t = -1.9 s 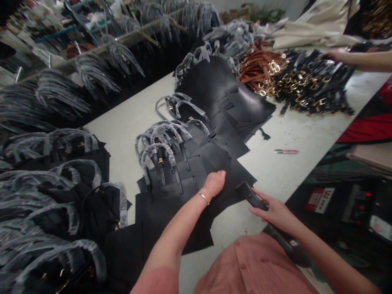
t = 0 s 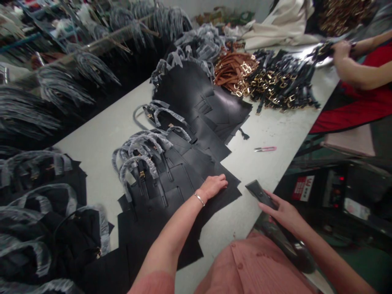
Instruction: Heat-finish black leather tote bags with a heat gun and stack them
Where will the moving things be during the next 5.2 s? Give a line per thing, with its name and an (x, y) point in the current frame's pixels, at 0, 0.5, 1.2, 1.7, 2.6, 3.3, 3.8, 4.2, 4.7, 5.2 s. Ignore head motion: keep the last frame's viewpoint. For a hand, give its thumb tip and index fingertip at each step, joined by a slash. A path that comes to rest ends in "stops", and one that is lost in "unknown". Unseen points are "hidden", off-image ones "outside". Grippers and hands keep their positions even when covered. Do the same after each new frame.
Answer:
black handheld heat gun with hose: (260, 195) (258, 197) (234, 192) (239, 183) (247, 185) (249, 194) (250, 192) (249, 194) (249, 193) (255, 185)
left hand: (227, 187)/(225, 187) (226, 188)/(224, 189) (217, 192)/(218, 185) (217, 192)/(218, 184) (219, 192)/(223, 182) (227, 193)/(228, 183) (227, 193)/(228, 183) (227, 192)/(228, 182) stops

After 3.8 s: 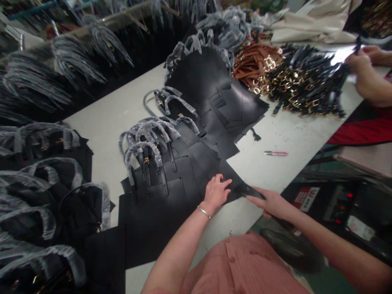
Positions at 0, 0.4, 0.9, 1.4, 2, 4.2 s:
black handheld heat gun with hose: (255, 194) (253, 195) (253, 195) (261, 188) (244, 171) (183, 184)
right hand: (252, 199)/(249, 192) (250, 199)/(249, 195) (249, 198)/(248, 196) (257, 189)/(257, 186) (238, 171)/(238, 167) (177, 189)/(179, 180)

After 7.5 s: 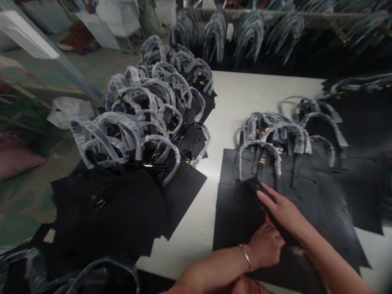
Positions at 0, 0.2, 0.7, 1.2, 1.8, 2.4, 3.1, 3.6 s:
black handheld heat gun with hose: (260, 193) (263, 212) (264, 204) (263, 215) (268, 221) (274, 201) (286, 225) (295, 234)
black bag strap with gold buckle: (262, 162) (262, 162) (262, 162) (262, 162) (262, 162) (262, 162) (265, 165) (252, 211)
left hand: (281, 248)/(289, 243) (250, 224)/(255, 219) (240, 215)/(241, 212) (238, 205)/(238, 203) (239, 198)/(235, 197) (239, 195)/(239, 193) (265, 173)/(266, 177) (264, 203)/(259, 206)
right hand: (257, 193)/(257, 184) (263, 213)/(260, 202) (259, 205)/(258, 195) (262, 217)/(259, 204) (270, 229)/(266, 212) (272, 206)/(272, 193) (286, 233)/(286, 214) (301, 253)/(291, 225)

